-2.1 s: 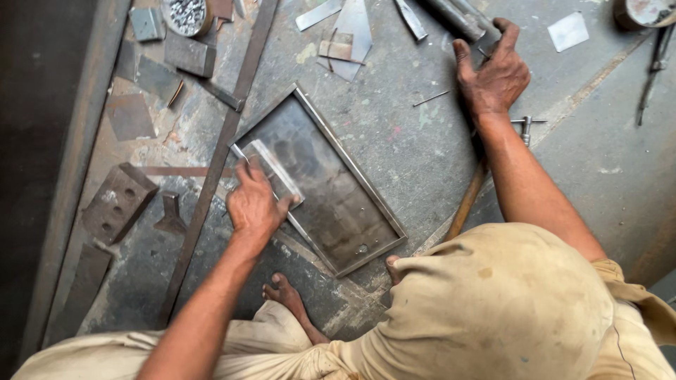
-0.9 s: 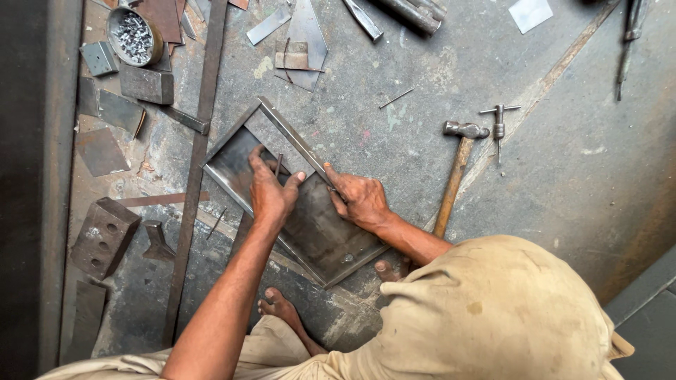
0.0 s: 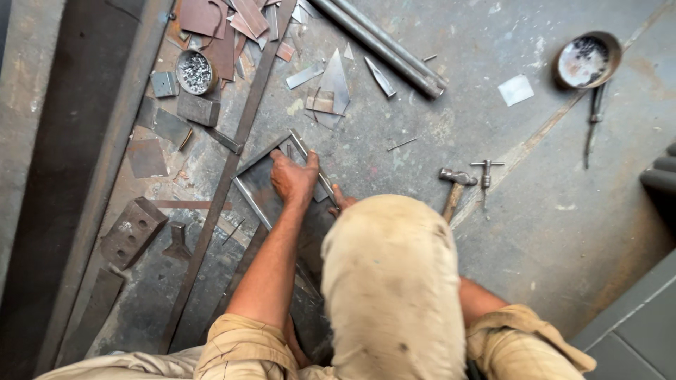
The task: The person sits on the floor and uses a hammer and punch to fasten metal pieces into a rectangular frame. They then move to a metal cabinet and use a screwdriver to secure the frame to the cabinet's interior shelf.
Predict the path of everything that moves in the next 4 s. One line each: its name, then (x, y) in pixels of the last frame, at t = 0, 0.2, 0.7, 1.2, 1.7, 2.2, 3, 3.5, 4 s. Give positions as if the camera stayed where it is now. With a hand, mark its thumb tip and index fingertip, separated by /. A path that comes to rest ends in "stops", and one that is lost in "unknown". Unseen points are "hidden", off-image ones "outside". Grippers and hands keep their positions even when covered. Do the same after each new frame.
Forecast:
rectangular metal tray frame: (296, 206) (315, 196) stops
ball-peen hammer with wooden handle: (453, 201) (453, 201) (453, 201) (453, 201) (453, 201) (456, 193) (621, 166) (534, 157) (475, 159)
short tapered steel chisel: (380, 77) (380, 77) (380, 77) (380, 77) (380, 77) (380, 77) (377, 61) (296, 100) (301, 104)
long thin steel punch: (289, 153) (307, 141) (358, 109) (354, 109) (350, 110) (346, 111) (434, 88) stops
left hand: (315, 152)/(285, 157) (312, 159)/(272, 162) (330, 112)/(328, 102) (393, 122)/(381, 108) (396, 94)/(392, 83) (353, 93)/(349, 92) (380, 61)/(390, 57) (314, 100)/(305, 96) (316, 105)/(306, 101)
right hand: (336, 212)/(334, 189) (330, 213)/(326, 193) (408, 115)/(403, 107) (383, 78)/(388, 61) (463, 131)/(484, 124) (448, 191)/(466, 187) (618, 156)/(629, 156) (522, 166)/(508, 165) (472, 170)/(459, 173)

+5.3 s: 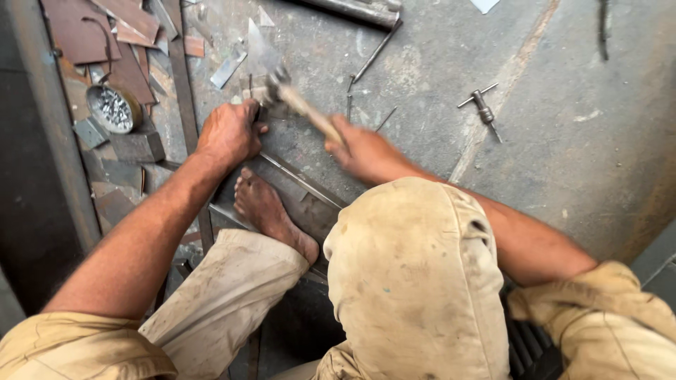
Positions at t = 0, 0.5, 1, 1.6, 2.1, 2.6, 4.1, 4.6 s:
ball-peen hammer with wooden handle: (315, 118) (379, 90) (432, 74) (355, 108) (411, 117) stops
short tapered steel chisel: (257, 111) (248, 113) (254, 116) (259, 116) (317, 136) stops
left hand: (264, 127)/(253, 117) (253, 121)/(240, 118) (259, 125)/(248, 120) (260, 126)/(250, 121) (265, 184)/(256, 191) (301, 204)/(262, 196) (283, 162)/(272, 185) (280, 143)/(261, 154)
right hand: (335, 125)/(341, 98) (378, 119)/(380, 101) (418, 63)/(424, 38) (364, 140)/(370, 121) (319, 194)/(318, 182) (316, 179)/(314, 168) stops

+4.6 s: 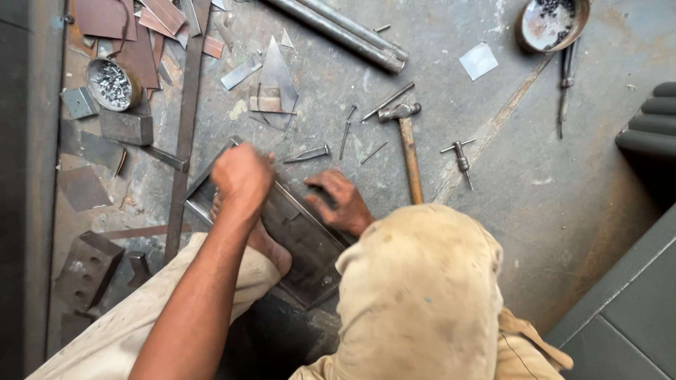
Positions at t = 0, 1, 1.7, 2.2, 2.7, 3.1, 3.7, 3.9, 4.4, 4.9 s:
folded metal channel piece: (274, 192) (288, 187) stops
ball-peen hammer with wooden handle: (409, 151) (410, 150) (403, 162) (332, 146) (331, 125) (311, 154) (452, 147) (461, 142) (457, 139) (409, 147)
thin straight nail: (374, 152) hidden (253, 134) (257, 139) (254, 138) (255, 140) (298, 110) (314, 99) (358, 68) (358, 68)
long slightly bent nail: (344, 139) (344, 139) (344, 139) (344, 139) (344, 139) (344, 139) (344, 139) (344, 139) (294, 134) (245, 128)
left hand: (277, 154)/(255, 161) (343, 148)/(351, 138) (257, 135)/(258, 131) (257, 138)/(259, 134) (253, 138)/(254, 135) (251, 143)/(254, 136) (251, 144)/(253, 138) (264, 110)/(257, 109) (352, 140)/(348, 131) (248, 132)/(248, 126)
right hand: (307, 198)/(309, 183) (400, 158)/(419, 153) (395, 178)/(403, 163) (315, 153)/(334, 110) (313, 146)/(323, 114) (300, 160)/(304, 122) (436, 169)/(457, 141) (443, 159)/(469, 132) (442, 155)/(466, 131) (396, 168)/(412, 139)

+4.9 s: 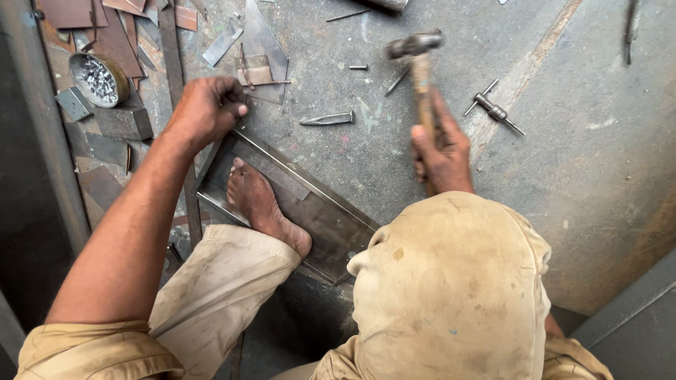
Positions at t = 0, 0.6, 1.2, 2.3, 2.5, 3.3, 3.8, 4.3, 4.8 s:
ball-peen hammer with wooden handle: (426, 106) (315, 117) (322, 135) (517, 64) (520, 64) (506, 64) (511, 64) (511, 65) (467, 83)
long thin steel punch: (400, 78) (400, 78) (400, 78) (400, 78) (400, 78) (400, 78) (380, 21) (295, 66) (235, 99)
long slightly bent nail: (238, 106) (252, 111) (255, 119) hidden hidden hidden hidden hidden hidden
pointed sheet metal offcut: (264, 49) (264, 49) (264, 49) (264, 49) (261, 35) (123, 42) (53, 20) stops
small rusty rectangular metal plate: (255, 71) (255, 71) (255, 71) (255, 71) (250, 64) (119, 40) hidden hidden hidden
left hand: (244, 109)/(243, 102) (252, 114)/(254, 108) (251, 122)/(250, 115) (201, 55)/(211, 53) (268, 62)/(239, 38) (145, 23)/(87, 1) (389, 49)/(368, 42) (264, 88)/(263, 77) (241, 106)/(238, 105)
right hand: (414, 132)/(432, 93) (310, 134)/(312, 87) (315, 145)/(316, 104) (490, 96)/(532, 51) (494, 90)/(537, 47) (477, 91)/(519, 51) (483, 88)/(523, 49) (482, 90)/(523, 50) (446, 90)/(481, 54)

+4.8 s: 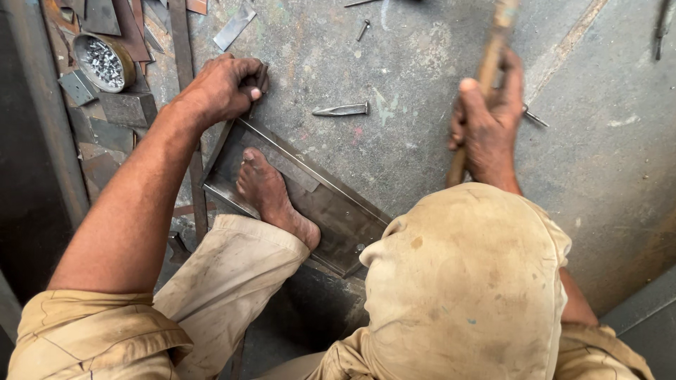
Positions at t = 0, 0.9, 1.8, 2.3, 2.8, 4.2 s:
ball-peen hammer with wooden handle: (486, 74) (360, 64) (413, 80) (413, 80) (413, 80) (403, 79)
long thin steel punch: (259, 84) (256, 91) (256, 72) (253, 49) (253, 49) (254, 27)
small dark bolt: (363, 31) (363, 31) (363, 31) (363, 31) (271, 89) hidden
left hand: (256, 92)/(253, 91) (256, 97)/(256, 95) (250, 84)/(253, 76) (231, 46)/(220, 38) (220, 77)/(219, 83) (250, 38)/(241, 45)
right hand: (463, 80)/(498, 45) (345, 65)/(364, 24) (414, 31)/outside outside (288, 86)/(278, 79) (390, 70)/(391, 38)

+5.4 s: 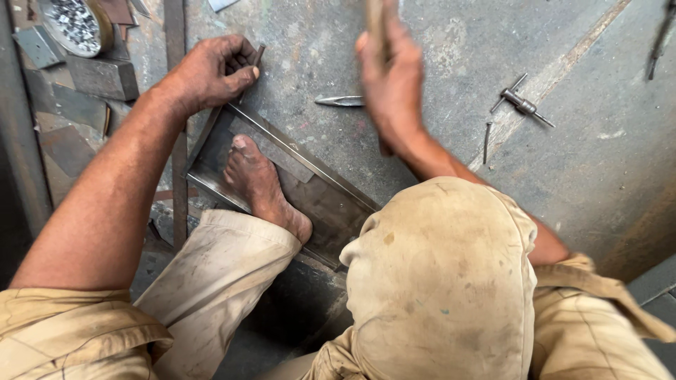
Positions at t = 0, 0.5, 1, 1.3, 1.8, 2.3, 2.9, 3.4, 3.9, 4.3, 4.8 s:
rectangular metal tray frame: (283, 188) (283, 188) (283, 188) (283, 188) (283, 188) (283, 188) (284, 196) (267, 218) (277, 237) (277, 224) (276, 222)
folded metal channel piece: (275, 152) (275, 152) (275, 152) (275, 152) (275, 152) (275, 152) (275, 152) (278, 172) (281, 178) (279, 181) (243, 218)
ball-peen hammer with wooden handle: (377, 42) (409, 45) stops
long thin steel punch: (252, 70) (226, 60) (194, 2) outside outside outside stops
left hand: (256, 76)/(252, 68) (239, 80)/(240, 72) (209, 23)/outside (216, 91)/(191, 14) (216, 97)/(188, 9) (200, 62)/(189, 21) (251, 143)/(206, 85) (300, 194)/(252, 118) (302, 192)/(236, 123) (305, 198)/(242, 131) (255, 255)/(238, 177)
right hand: (351, 61)/(354, 35) (403, 16)/outside unknown

